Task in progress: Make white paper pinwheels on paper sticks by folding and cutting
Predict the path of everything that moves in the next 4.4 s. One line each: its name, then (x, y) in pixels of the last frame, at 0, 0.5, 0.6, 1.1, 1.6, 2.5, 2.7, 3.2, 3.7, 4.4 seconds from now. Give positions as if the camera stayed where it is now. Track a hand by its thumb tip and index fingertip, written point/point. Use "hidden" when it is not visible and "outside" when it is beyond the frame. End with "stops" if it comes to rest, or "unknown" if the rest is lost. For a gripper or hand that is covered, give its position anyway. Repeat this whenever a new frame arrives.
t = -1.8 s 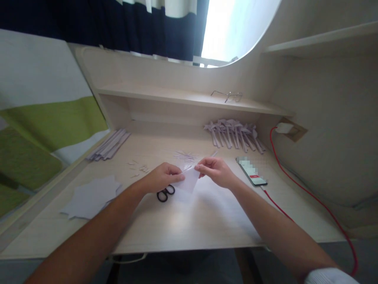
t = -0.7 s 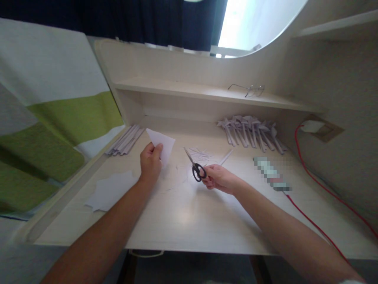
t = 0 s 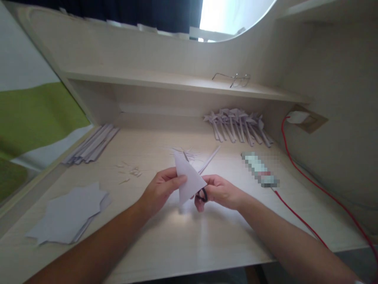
folded white paper triangle: (188, 178) (175, 169) (175, 168) (170, 162) (172, 163) (174, 168) stops
black-handled scissors: (201, 192) (203, 176) (203, 178) (197, 187) (197, 192) stops
left hand: (187, 178)/(194, 182) (180, 173)/(180, 172) (181, 174)/(179, 173) (176, 171)/(176, 171) (181, 173)/(179, 176) (183, 176)/(180, 185) (183, 178)/(179, 185) (182, 177)/(178, 185) (182, 177)/(178, 185) (182, 173)/(178, 186)
right hand: (199, 196)/(194, 197) (198, 195)/(196, 187) (198, 196)/(196, 187) (190, 203)/(202, 202) (189, 208)/(200, 205) (190, 207)/(201, 205) stops

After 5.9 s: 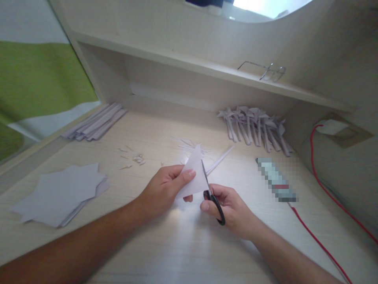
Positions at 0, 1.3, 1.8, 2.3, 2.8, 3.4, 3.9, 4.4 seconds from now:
folded white paper triangle: (194, 174) (196, 181) (196, 185) (197, 186) (197, 189) (200, 198) (193, 178) (202, 170)
black-handled scissors: (210, 194) (212, 196) (211, 197) (211, 196) (211, 195) (217, 184) (245, 189) (240, 199)
left hand: (199, 172)/(195, 192) (202, 181)/(200, 190) (203, 184)/(203, 193) (203, 186)/(201, 196) (205, 190)/(203, 200) (208, 195)/(202, 206) (198, 171)/(191, 183) (201, 178)/(198, 185)
right hand: (199, 205)/(203, 208) (199, 206)/(201, 206) (199, 208)/(201, 205) (200, 207)/(207, 208) (200, 205)/(203, 205) (205, 190)/(209, 198) (241, 191)/(251, 190) (243, 198)/(246, 192)

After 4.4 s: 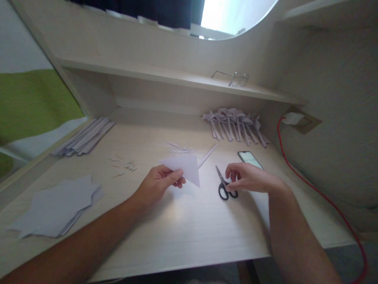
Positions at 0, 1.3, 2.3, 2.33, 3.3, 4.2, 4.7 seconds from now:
folded white paper triangle: (185, 166) (195, 230) (196, 227) (196, 226) (192, 223) (190, 225) (190, 225)
left hand: (185, 172)/(184, 180) (176, 241)/(184, 245) (186, 240)/(185, 247) (186, 239)/(185, 246) (182, 231)/(179, 236) (180, 231)/(176, 237) (181, 229)/(174, 239)
right hand: (226, 187)/(228, 181) (211, 212)/(207, 217) (209, 228)/(210, 233) (208, 226)/(209, 231) (199, 217)/(207, 223) (198, 217)/(201, 221) (198, 217)/(201, 223)

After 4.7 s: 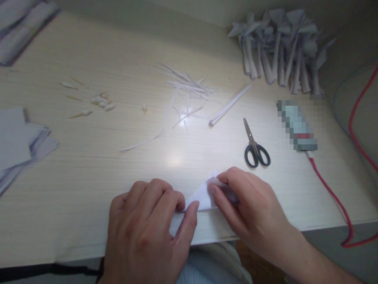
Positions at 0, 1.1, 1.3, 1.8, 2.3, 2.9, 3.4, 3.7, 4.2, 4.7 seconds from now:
folded white paper triangle: (203, 197) (205, 196) (206, 196) (209, 196) (216, 196) (216, 202) (216, 198) (219, 201) (216, 227) (228, 162)
left hand: (190, 201)/(180, 213) (184, 210)/(206, 196) (183, 209)/(206, 200) (185, 211)/(210, 207) (185, 207)/(200, 207) (185, 209)/(199, 209) (183, 211)/(196, 210) (179, 214)/(195, 210) (200, 250)/(207, 233) (215, 164)/(202, 166)
right hand: (215, 188)/(219, 195) (215, 186)/(216, 186) (215, 183)/(216, 185) (220, 182)/(220, 176) (203, 255)/(199, 224) (206, 261)/(206, 222) (233, 243)/(235, 219) (247, 237)/(246, 223) (242, 244)/(234, 254) (270, 122)/(258, 128)

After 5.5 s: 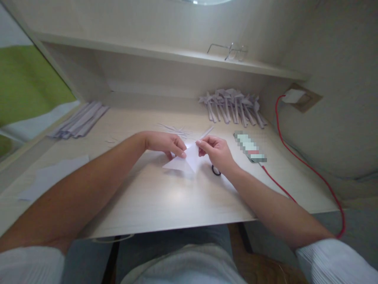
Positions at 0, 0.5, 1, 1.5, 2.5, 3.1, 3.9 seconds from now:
folded white paper triangle: (186, 161) (187, 145) (183, 147) (184, 151) (185, 162) (178, 152) (163, 132)
black-handled scissors: (216, 168) (216, 168) (216, 168) (216, 168) (216, 168) (216, 168) (208, 138)
left hand: (187, 162)/(179, 163) (187, 147)/(185, 155) (180, 150)/(177, 157) (174, 152)/(179, 147) (182, 157)/(179, 161) (182, 158)/(177, 166) (168, 142)/(164, 148)
right hand: (195, 142)/(198, 148) (195, 147)/(198, 153) (193, 151)/(196, 157) (200, 147)/(197, 147) (192, 152)/(192, 147) (199, 145)/(202, 148) (202, 151)/(209, 150)

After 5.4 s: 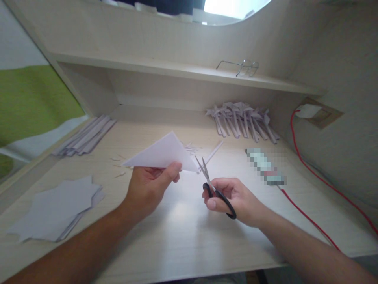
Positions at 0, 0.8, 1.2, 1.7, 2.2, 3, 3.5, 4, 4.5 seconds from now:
folded white paper triangle: (167, 155) (167, 157) (166, 156) (166, 158) (176, 167) (176, 165) (186, 175) (188, 180) (184, 173)
black-handled scissors: (211, 188) (212, 194) (211, 193) (212, 195) (211, 194) (210, 192) (211, 192) (212, 191) (218, 172)
left hand: (179, 164)/(175, 180) (182, 168)/(177, 180) (181, 167)/(177, 178) (180, 167)/(176, 176) (190, 178)/(182, 187) (188, 173)/(184, 187) (195, 184)/(190, 200) (199, 190)/(195, 202) (193, 184)/(189, 188)
right hand: (203, 206)/(205, 202) (201, 214)/(210, 209) (201, 210)/(215, 210) (201, 214)/(213, 210) (200, 212)/(212, 210) (199, 207)/(213, 208) (201, 206)/(212, 206) (200, 204)/(208, 204) (209, 179)/(216, 187)

